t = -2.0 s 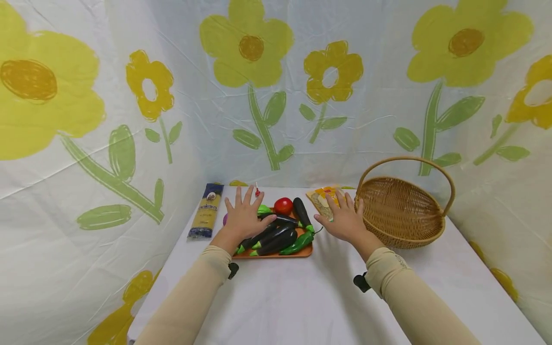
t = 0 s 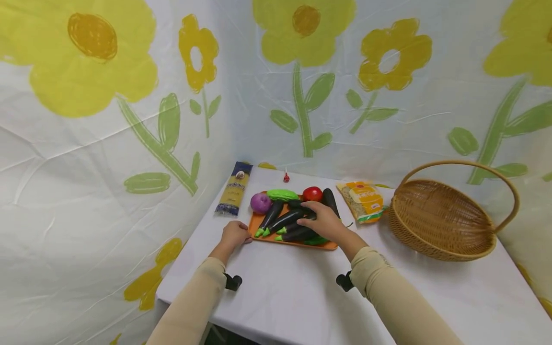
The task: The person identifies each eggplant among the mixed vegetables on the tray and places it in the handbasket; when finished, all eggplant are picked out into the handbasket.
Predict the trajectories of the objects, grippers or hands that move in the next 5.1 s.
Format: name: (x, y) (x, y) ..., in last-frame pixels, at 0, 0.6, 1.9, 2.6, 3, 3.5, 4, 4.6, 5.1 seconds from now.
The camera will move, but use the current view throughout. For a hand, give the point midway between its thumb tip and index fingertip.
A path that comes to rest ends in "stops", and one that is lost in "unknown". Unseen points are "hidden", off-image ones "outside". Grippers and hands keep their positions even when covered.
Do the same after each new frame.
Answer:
dark eggplant with green stem: (298, 235) (298, 235) (294, 237) (292, 226) (298, 216) (317, 206) (347, 198) (391, 197) (421, 204)
right hand: (301, 213) (294, 227) (300, 236) (297, 228) (304, 219) (322, 209) (350, 201) (394, 201) (423, 207)

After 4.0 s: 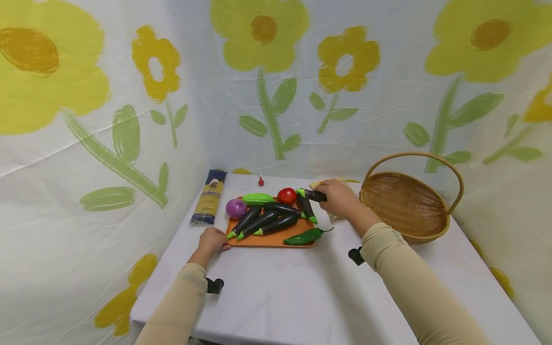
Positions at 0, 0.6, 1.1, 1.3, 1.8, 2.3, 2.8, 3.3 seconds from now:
dark eggplant with green stem: (316, 196) (356, 191) (383, 195) (388, 198) (391, 209) (389, 219) (398, 225) (398, 225)
right hand: (319, 198) (358, 194) (384, 198) (392, 201) (395, 213) (394, 219) (397, 212) (385, 199)

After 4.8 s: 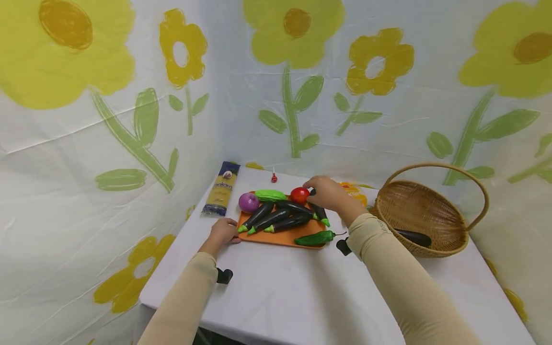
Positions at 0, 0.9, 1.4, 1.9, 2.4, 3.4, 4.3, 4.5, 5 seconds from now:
dark eggplant with green stem: (290, 222) (290, 222) (277, 224) (279, 228) (281, 222) (318, 200) (376, 195) (389, 197) (410, 201)

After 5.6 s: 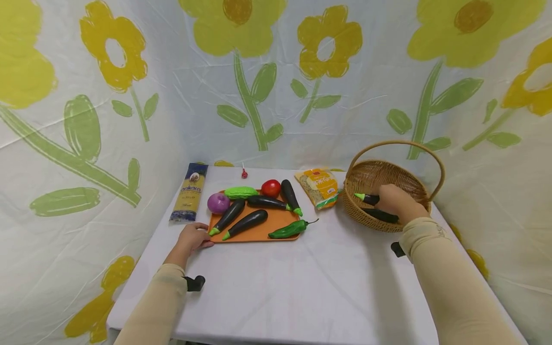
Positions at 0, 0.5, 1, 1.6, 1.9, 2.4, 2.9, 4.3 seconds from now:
dark eggplant with green stem: (371, 198) (372, 206) (379, 212) stops
right hand: (376, 204) (378, 207) (376, 200) (346, 181) (320, 181) (287, 190) (256, 204) (241, 227)

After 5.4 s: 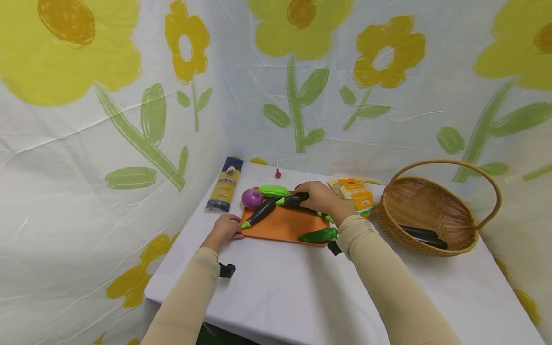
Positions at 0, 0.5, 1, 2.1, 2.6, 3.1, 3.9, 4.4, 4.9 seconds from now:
dark eggplant with green stem: (295, 198) (316, 189) (345, 186) (418, 196) (424, 208) (416, 220) (422, 229) stops
right hand: (298, 200) (320, 191) (349, 189) (420, 199) (427, 211) (420, 223) (421, 218) (419, 204) (408, 192)

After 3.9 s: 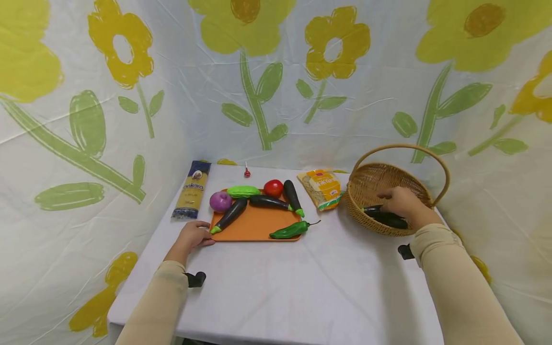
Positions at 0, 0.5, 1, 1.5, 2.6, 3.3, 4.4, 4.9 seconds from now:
right hand: (382, 203) (378, 190) (366, 179) (338, 175) (278, 177) (241, 196) (233, 219) (234, 213)

